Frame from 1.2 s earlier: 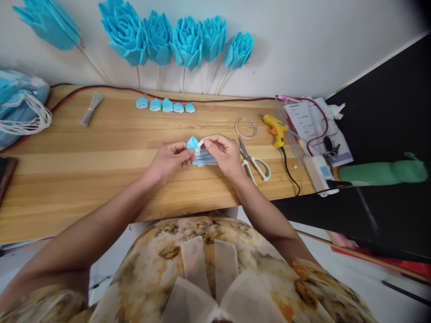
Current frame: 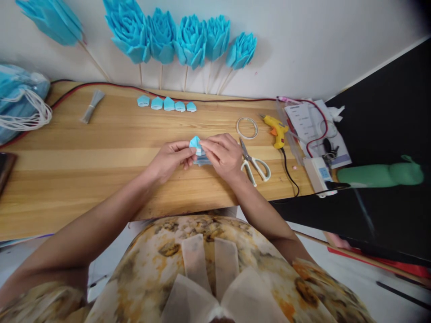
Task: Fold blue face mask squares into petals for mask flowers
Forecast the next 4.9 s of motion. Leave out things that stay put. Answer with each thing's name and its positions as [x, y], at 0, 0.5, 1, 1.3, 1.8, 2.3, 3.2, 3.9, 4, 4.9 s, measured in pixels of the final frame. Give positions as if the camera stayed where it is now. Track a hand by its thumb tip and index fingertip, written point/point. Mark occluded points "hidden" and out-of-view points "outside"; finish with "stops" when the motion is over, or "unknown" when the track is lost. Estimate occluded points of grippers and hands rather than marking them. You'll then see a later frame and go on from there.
folded blue mask petal: [195, 144] [193, 144] [199, 143] [200, 144] [199, 147] [201, 157] [198, 140] [198, 140] [199, 141] [202, 144]
left hand: [200, 152]/[196, 155] [197, 147]/[194, 152] [203, 149]/[195, 153] [201, 148]/[194, 154] [203, 152]/[194, 157] [204, 160]/[194, 164] [198, 146]/[191, 150] stops
right hand: [205, 146]/[195, 145] [205, 146]/[194, 144] [200, 149]/[198, 130] [200, 148]/[197, 131] [201, 147]/[198, 131] [199, 148]/[195, 136] [200, 148]/[197, 131] [200, 147]/[198, 128] [199, 148]/[197, 129] [208, 139]/[203, 127]

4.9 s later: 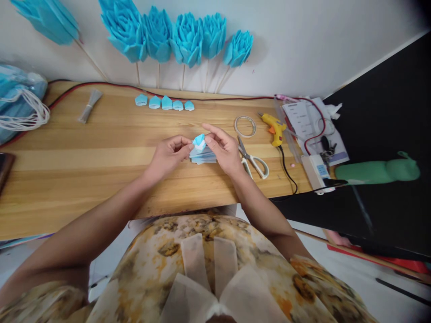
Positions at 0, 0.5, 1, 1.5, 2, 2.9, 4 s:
folded blue mask petal: [199, 142] [194, 146] [204, 109] [199, 106] stops
blue and white mask square: [201, 153] [201, 153] [201, 153] [201, 153] [201, 153] [195, 149] [191, 117]
left hand: [196, 146]/[192, 149] [198, 146]/[189, 157] [192, 139]/[192, 145] [191, 139]/[191, 144] [182, 136]/[186, 142] [181, 134]/[184, 143] [189, 115]/[192, 107]
right hand: [206, 137]/[201, 125] [196, 143]/[191, 141] [207, 109]/[209, 105] [202, 105]/[202, 101] [211, 101]/[207, 98] [204, 154]/[203, 155] [220, 115]/[210, 101]

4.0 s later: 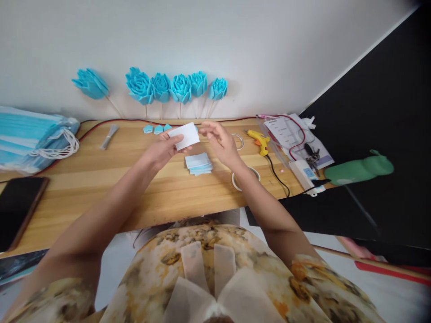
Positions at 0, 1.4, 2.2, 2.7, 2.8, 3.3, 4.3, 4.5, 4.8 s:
left hand: [185, 136]/[187, 130] [191, 149]/[187, 142] [191, 150]/[190, 143] [191, 144]/[190, 140] [192, 146]/[189, 139] [191, 151]/[189, 138] [193, 147]/[192, 155] [190, 145]/[191, 152] [190, 145]/[189, 154]
right hand: [208, 134]/[200, 125] [196, 150]/[195, 151] [195, 150]/[197, 152] [197, 150]/[200, 152] [197, 150]/[200, 152] [196, 151]/[199, 152] [197, 146]/[196, 137] [197, 148]/[194, 137] [196, 150]/[192, 138]

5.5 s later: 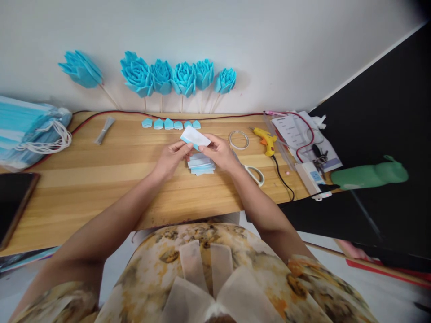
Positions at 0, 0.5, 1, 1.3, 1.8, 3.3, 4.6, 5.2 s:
blue and white mask square: [195, 137] [192, 139] [190, 136] [191, 136] [190, 137] [195, 140] [197, 153] [197, 154]
right hand: [198, 148]/[195, 137] [202, 142]/[197, 131] [201, 147]/[189, 146] [197, 148]/[192, 150] [196, 148]/[194, 149] [196, 150]/[194, 131] [204, 150]/[198, 150] [203, 150]/[197, 151]

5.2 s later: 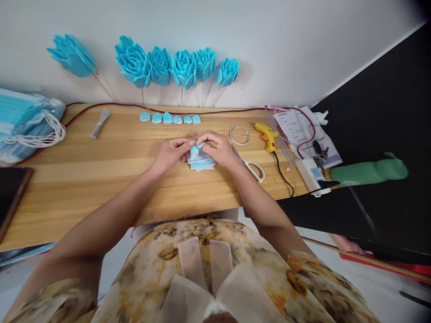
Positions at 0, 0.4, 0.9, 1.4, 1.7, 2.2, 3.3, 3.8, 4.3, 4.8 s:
blue and white mask square: [197, 149] [194, 146] [197, 145] [200, 137] [198, 139] [201, 145] [191, 136] [191, 136] [193, 137] [194, 138]
left hand: [198, 142]/[194, 150] [193, 139]/[191, 147] [193, 140]/[190, 148] [195, 142]/[194, 150] [198, 143]/[193, 151] [202, 150]/[196, 155] [192, 139]/[187, 146] [193, 141]/[189, 147] [195, 142]/[191, 149] [197, 143]/[192, 149]
right hand: [203, 146]/[197, 146] [200, 138]/[199, 145] [195, 146]/[201, 150] [201, 138]/[207, 144] [198, 142]/[205, 147] [198, 141]/[201, 145] [202, 140]/[196, 126] [196, 143]/[194, 145] [196, 144]/[197, 139] [197, 143]/[193, 129]

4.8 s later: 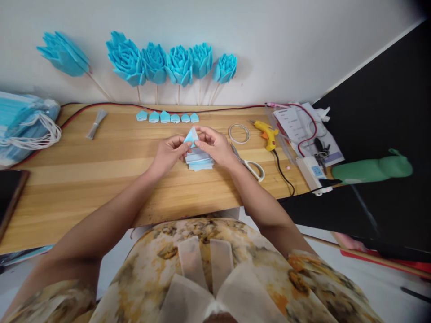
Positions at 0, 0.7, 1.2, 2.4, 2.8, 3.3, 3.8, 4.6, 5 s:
right hand: [195, 142]/[191, 128] [195, 142]/[194, 142] [196, 142]/[188, 145] [197, 138]/[199, 136] [196, 141]/[199, 142] stops

